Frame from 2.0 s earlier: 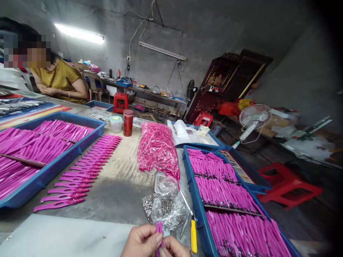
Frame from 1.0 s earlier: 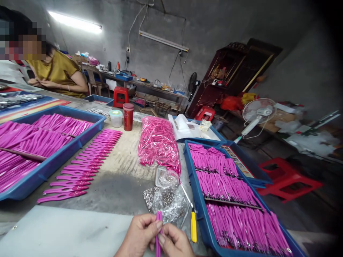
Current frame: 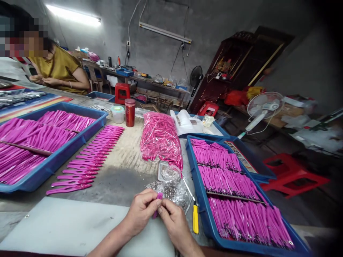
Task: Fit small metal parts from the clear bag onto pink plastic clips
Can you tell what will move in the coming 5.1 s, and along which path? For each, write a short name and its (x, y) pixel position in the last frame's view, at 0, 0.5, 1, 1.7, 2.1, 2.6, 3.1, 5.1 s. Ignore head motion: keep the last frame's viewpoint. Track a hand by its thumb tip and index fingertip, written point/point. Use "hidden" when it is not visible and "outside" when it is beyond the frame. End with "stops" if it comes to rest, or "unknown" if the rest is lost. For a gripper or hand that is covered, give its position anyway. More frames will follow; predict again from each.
long pink plastic clip: (158, 203) (159, 197) (161, 199) (157, 205) (154, 213) (160, 221) (162, 209) (152, 200)
left hand: (162, 199)/(158, 214) (161, 198)/(159, 210) (161, 200)/(159, 211) (161, 192)/(156, 203) (161, 202)/(155, 212) (164, 223)/(154, 231) (160, 210)/(162, 209) (150, 201)/(154, 201)
right hand: (158, 205)/(157, 215) (158, 203)/(155, 211) (158, 205)/(155, 211) (156, 202)/(154, 212) (161, 204)/(161, 216) (163, 214)/(167, 227) (164, 200)/(165, 214) (163, 186)/(158, 182)

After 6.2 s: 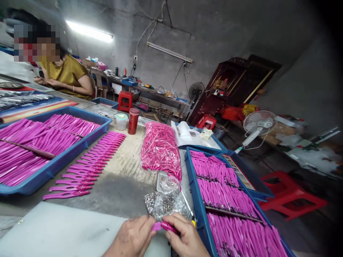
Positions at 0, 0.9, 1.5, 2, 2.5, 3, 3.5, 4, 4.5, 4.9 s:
long pink plastic clip: (155, 227) (154, 241) (156, 242) (157, 239) (153, 229) stops
short glossy pink end piece: (168, 227) (165, 240) (164, 242) (164, 240) (161, 229) stops
left hand: (153, 229)/(155, 227) (156, 239)/(153, 245) (156, 241)/(153, 247) (156, 239)/(154, 245) (155, 229)/(152, 234) (154, 229)/(152, 234) (152, 229)/(151, 235) (152, 230)/(151, 234) stops
right hand: (168, 230)/(160, 224) (160, 242)/(158, 246) (159, 245)/(155, 248) (160, 243)/(155, 246) (174, 208)/(169, 211) (171, 203)/(168, 210) stops

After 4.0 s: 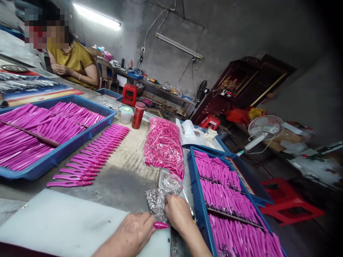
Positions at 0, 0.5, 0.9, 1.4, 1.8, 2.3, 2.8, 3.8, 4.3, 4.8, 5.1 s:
right hand: (171, 203)/(168, 205) (171, 201)/(168, 206) (172, 201)/(167, 207) (175, 206)/(175, 214) (175, 239)/(168, 246) (173, 241)/(167, 248) (174, 233)/(173, 246) (164, 224)/(165, 233) (174, 203)/(171, 209) (175, 203)/(170, 207) (173, 208)/(171, 217)

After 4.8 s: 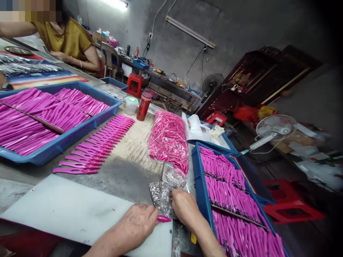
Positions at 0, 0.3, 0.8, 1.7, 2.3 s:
right hand: (178, 196)/(173, 200) (176, 201)/(174, 210) (169, 218)/(166, 229) (167, 219)/(164, 229) (165, 215)/(166, 224)

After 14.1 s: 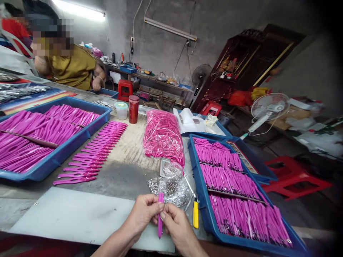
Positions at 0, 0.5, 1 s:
long pink plastic clip: (160, 215) (158, 198) (159, 196)
left hand: (167, 204)/(161, 212) (161, 196)/(156, 207) (160, 196)/(157, 207)
right hand: (159, 209)/(158, 220) (167, 192)/(165, 195) (164, 191)/(161, 199)

